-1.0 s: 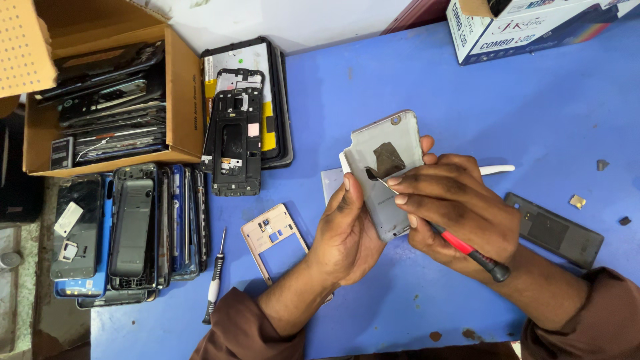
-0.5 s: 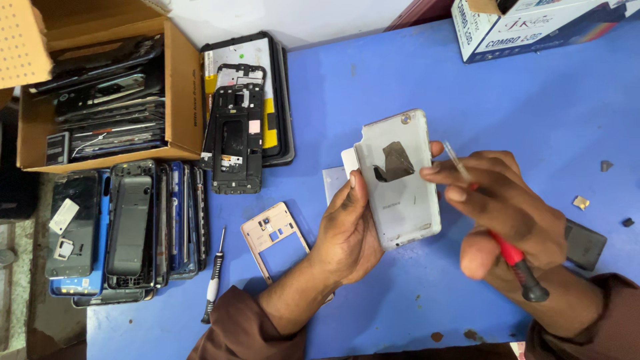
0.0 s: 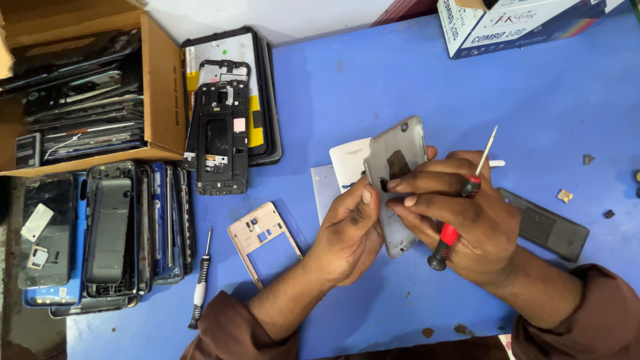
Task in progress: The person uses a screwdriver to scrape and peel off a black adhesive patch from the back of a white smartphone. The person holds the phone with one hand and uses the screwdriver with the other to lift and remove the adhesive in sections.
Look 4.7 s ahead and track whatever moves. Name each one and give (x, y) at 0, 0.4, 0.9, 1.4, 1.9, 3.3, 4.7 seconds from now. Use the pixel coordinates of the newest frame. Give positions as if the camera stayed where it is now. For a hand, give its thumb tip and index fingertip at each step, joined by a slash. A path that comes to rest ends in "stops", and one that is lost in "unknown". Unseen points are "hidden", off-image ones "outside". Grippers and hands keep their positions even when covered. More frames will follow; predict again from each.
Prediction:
silver-white smartphone: (398, 186) (403, 188) (413, 193) (414, 193) (401, 190) stops
red and black screwdriver: (464, 200) (465, 201) (457, 202) (461, 199) (467, 194) (462, 189) (464, 213)
left hand: (366, 189)/(409, 162) (375, 199)/(415, 168) (383, 208)/(420, 192) (382, 204)/(420, 197) (367, 197)/(403, 175) (378, 205)/(408, 176) (404, 237)/(405, 146)
right hand: (389, 209)/(416, 199) (396, 209)/(419, 205) (396, 210)/(415, 209) (404, 203)/(421, 203) (398, 202)/(427, 200) (405, 199)/(425, 196) (396, 223)/(426, 224)

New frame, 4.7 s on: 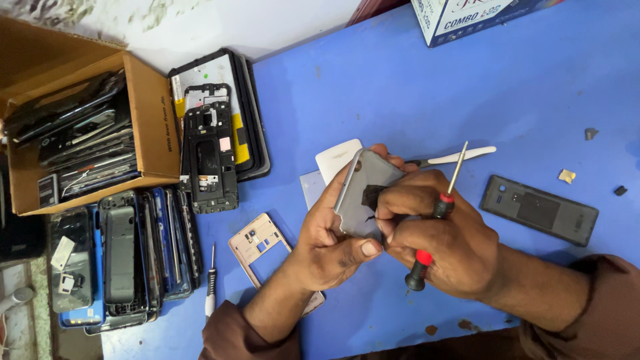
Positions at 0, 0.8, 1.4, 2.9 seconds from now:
red and black screwdriver: (439, 216) (467, 195) (446, 178) (460, 176)
left hand: (378, 246)/(379, 150) (370, 242)/(362, 145) (359, 229)/(363, 142) (340, 206)/(374, 169)
right hand: (376, 230)/(397, 232) (393, 204)/(418, 206) (393, 191)/(399, 184) (390, 189)/(406, 187)

